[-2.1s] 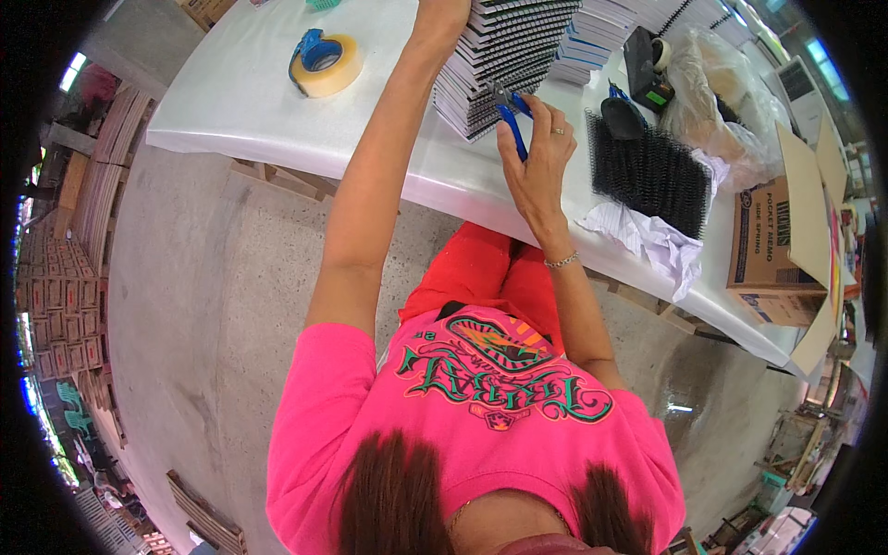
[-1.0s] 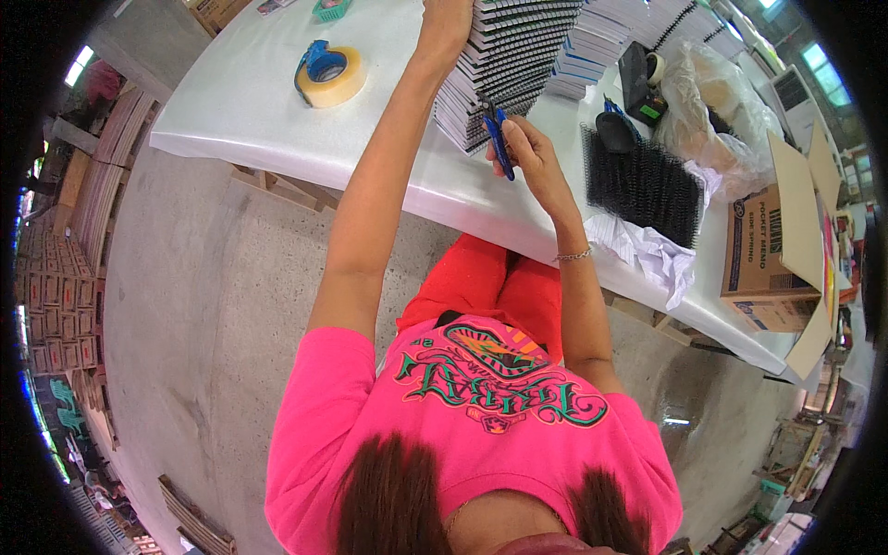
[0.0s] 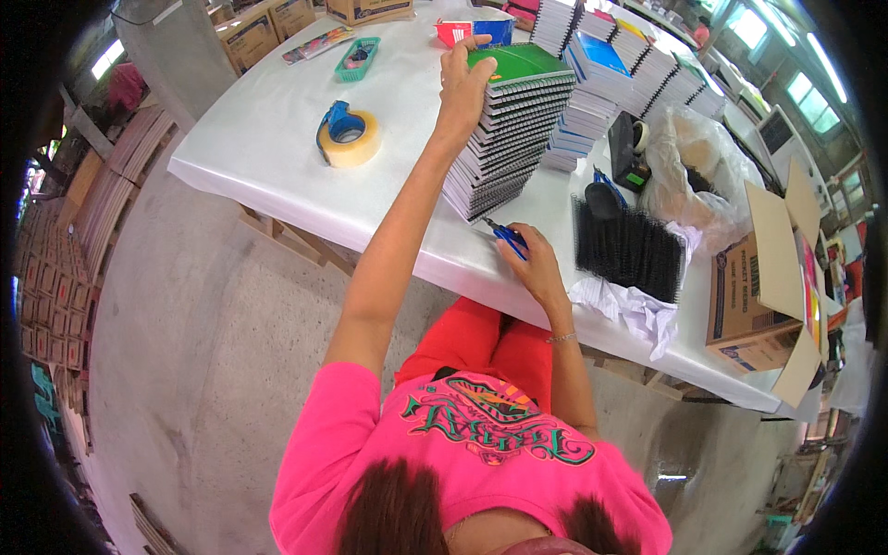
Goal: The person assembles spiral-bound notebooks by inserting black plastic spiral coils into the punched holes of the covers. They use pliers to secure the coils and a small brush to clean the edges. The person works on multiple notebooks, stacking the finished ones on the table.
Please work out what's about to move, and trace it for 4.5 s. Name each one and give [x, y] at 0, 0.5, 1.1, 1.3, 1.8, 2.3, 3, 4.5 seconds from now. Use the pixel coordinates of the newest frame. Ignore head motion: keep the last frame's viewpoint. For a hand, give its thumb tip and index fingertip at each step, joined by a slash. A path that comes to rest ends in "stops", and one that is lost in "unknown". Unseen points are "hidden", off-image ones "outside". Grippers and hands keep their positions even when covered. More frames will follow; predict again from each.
blue-handled cutting pliers: [506, 237] [505, 240] [503, 245] [502, 246] [501, 246] [499, 248] [500, 249] [536, 231]
left hand: [491, 62]/[485, 40] [489, 62]/[484, 41] [492, 62]/[486, 42] [490, 62]/[485, 43] [490, 61]/[486, 42] [491, 58]/[482, 37] [492, 54]/[481, 36] [475, 61]/[500, 54]
right hand: [503, 243]/[510, 230] [501, 250]/[511, 232] [500, 257]/[512, 234] [499, 258]/[512, 235] [498, 258]/[511, 235] [497, 259]/[510, 236] [497, 259]/[510, 236] [542, 235]/[522, 218]

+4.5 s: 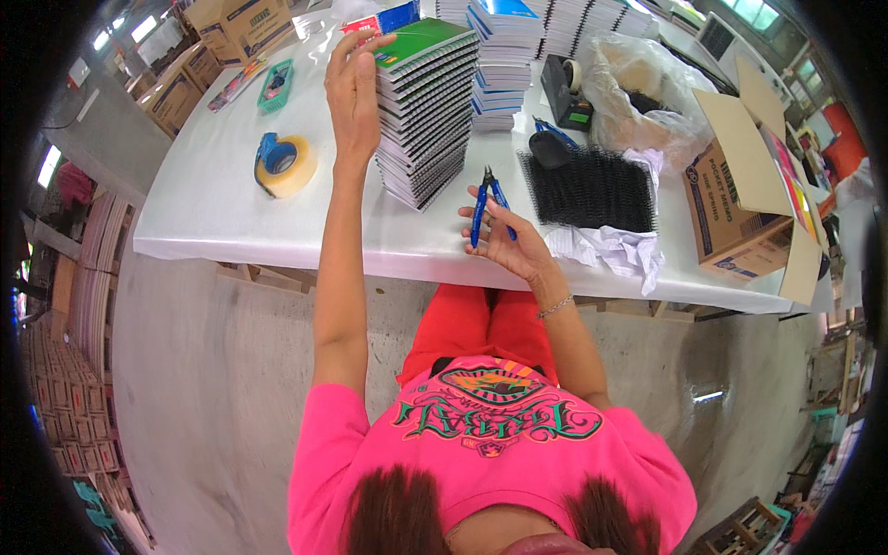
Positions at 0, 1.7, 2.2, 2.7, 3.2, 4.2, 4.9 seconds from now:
blue-handled cutting pliers: [488, 200] [503, 208] [506, 207] [503, 207] [506, 209] [503, 209] [474, 177]
right hand: [495, 202]/[471, 191] [511, 209]/[487, 200] [513, 208]/[489, 198] [512, 210]/[487, 200] [515, 209]/[491, 201] [526, 198]/[488, 201] [452, 195]/[476, 158]

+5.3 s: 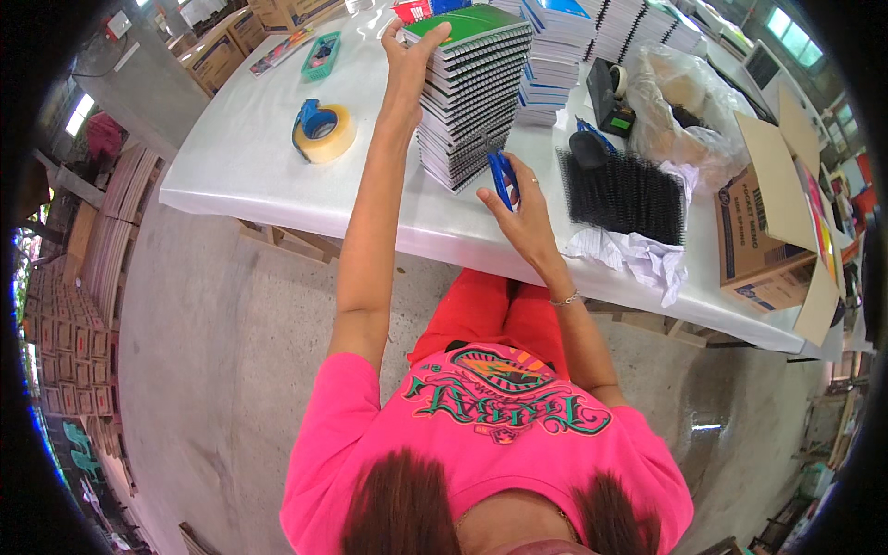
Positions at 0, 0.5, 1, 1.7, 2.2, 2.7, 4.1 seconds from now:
blue-handled cutting pliers: [501, 176] [489, 175] [499, 182] [496, 198] [491, 204] [506, 197] [480, 168]
left hand: [451, 26]/[400, 24] [449, 27]/[416, 23] [447, 27]/[410, 23] [447, 24]/[412, 23] [445, 24]/[409, 22] [446, 26]/[409, 27] [433, 29]/[433, 23]
right hand: [479, 193]/[503, 156] [471, 196]/[495, 157] [480, 203]/[503, 166] [480, 218]/[500, 185] [478, 228]/[496, 191] [487, 216]/[505, 183] [462, 195]/[492, 156]

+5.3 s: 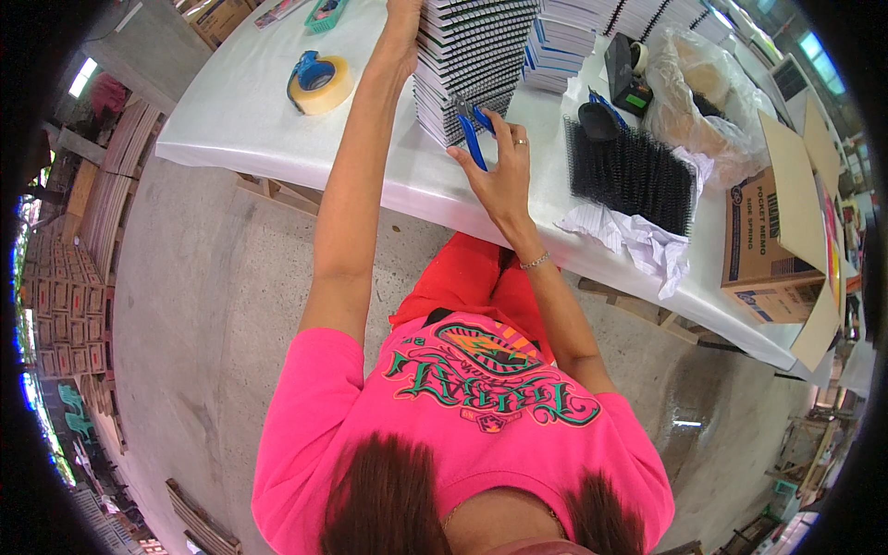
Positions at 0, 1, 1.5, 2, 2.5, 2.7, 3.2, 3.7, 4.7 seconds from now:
right hand: [450, 152]/[487, 114] [458, 151]/[490, 117] [460, 148]/[492, 116] [457, 149]/[489, 117] [469, 138]/[458, 143] [458, 150]/[489, 126] [454, 144]/[472, 130] [461, 152]/[489, 129] [456, 148]/[473, 133]

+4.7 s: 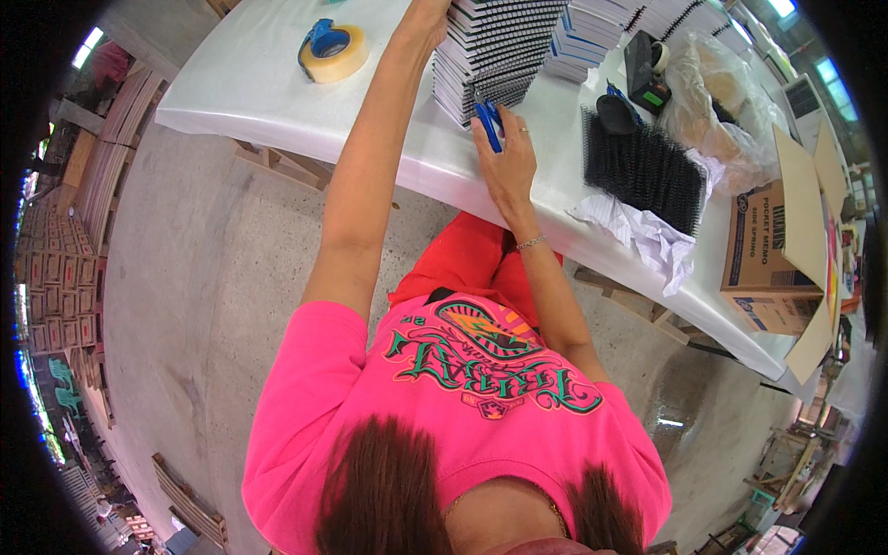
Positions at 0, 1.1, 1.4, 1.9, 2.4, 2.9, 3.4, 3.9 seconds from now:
blue-handled cutting pliers: [488, 121] [490, 127] [485, 128] [490, 125] [483, 129] [492, 131] [483, 132] [479, 146]
right hand: [472, 126]/[490, 113] [479, 127]/[485, 121] [474, 136]/[501, 114] [482, 124]/[483, 130] [473, 136]/[498, 116] [482, 136]/[504, 122] [474, 142]/[500, 119] [478, 131]/[476, 144]

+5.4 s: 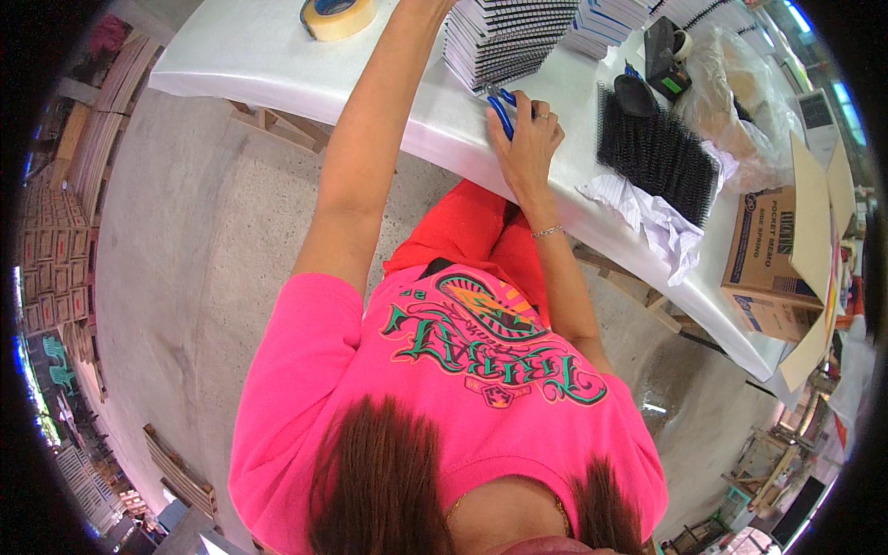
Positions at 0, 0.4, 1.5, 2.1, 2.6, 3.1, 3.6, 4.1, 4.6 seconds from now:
right hand: [491, 114]/[516, 97] [488, 105]/[499, 109] [490, 111]/[512, 107] [489, 118]/[514, 103] [487, 109]/[508, 106] [492, 117]/[515, 102] [485, 108]/[506, 115] stops

